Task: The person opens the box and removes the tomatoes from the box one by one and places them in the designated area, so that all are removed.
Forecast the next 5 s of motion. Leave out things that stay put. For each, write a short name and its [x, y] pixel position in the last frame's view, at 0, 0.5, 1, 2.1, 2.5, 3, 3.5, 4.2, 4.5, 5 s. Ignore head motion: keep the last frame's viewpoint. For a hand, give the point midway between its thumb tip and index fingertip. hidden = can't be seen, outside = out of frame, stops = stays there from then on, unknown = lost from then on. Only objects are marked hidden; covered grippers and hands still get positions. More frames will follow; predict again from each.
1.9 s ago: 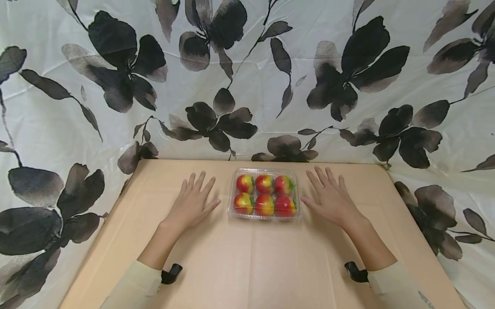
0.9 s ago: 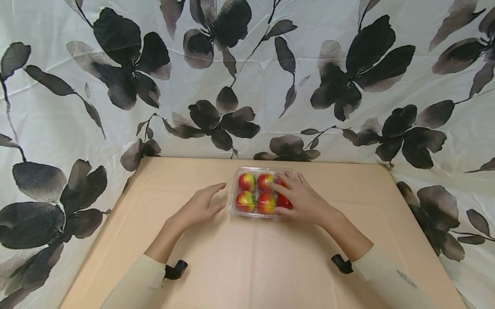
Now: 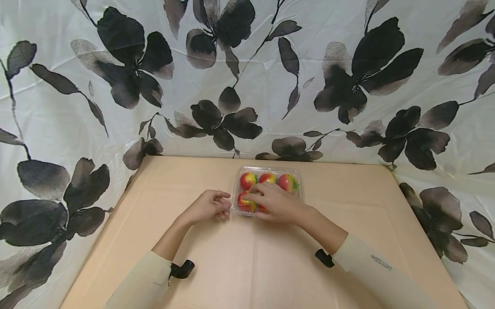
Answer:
left hand: [227, 203] [229, 209] [228, 211] [229, 213] [229, 213] [229, 212] [229, 212] [229, 213] [228, 212] [225, 205]
right hand: [246, 209] [236, 220] [234, 221] [230, 217] [230, 215] [231, 214] [231, 214] [237, 216] [244, 217] [256, 219]

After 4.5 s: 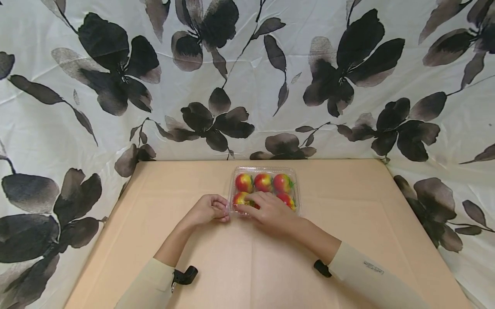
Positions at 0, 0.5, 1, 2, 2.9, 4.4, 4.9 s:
left hand: [226, 211] [222, 205] [222, 193] [261, 202] [292, 218] [298, 216] [299, 213]
right hand: [241, 215] [253, 216] [274, 208] [305, 203] [303, 215] [301, 221] [301, 220]

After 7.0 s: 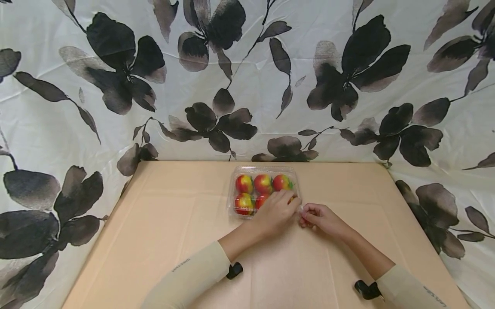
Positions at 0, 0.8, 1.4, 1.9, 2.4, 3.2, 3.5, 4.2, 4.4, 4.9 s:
clear plastic clamshell box with hinged lid: [264, 190] [264, 184] [265, 178] [265, 175] stops
left hand: [299, 206] [289, 180] [268, 155] [252, 138] [243, 132] [240, 131] [238, 133] [233, 152] [232, 161] [230, 178]
right hand: [300, 218] [300, 218] [300, 218] [300, 217] [300, 218] [300, 219] [300, 219] [304, 203] [302, 199] [296, 198]

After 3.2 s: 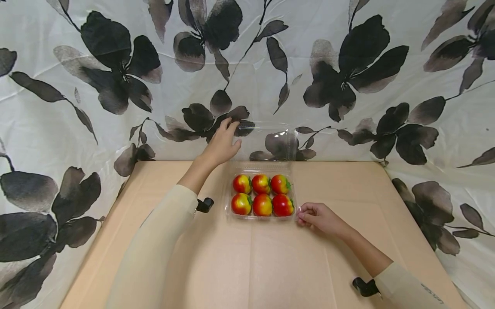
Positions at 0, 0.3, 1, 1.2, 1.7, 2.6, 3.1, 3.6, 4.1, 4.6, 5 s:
left hand: [238, 131] [236, 133] [231, 152] [230, 161] [228, 178] [227, 200] stops
right hand: [298, 218] [298, 218] [302, 202] [300, 199] [294, 197] [283, 205] [280, 209] stops

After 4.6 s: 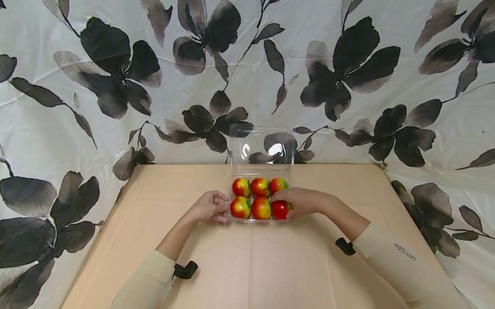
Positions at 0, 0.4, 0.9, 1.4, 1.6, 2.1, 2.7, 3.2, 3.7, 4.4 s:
red and yellow tomato: [281, 209] [281, 207] [285, 204] [296, 197] [304, 194] [314, 183] [318, 174] [317, 169] [314, 167] [309, 167]
right hand: [277, 213] [278, 211] [281, 206] [293, 197] [300, 195] [314, 184] [315, 173] [315, 169] [312, 167] [306, 164]

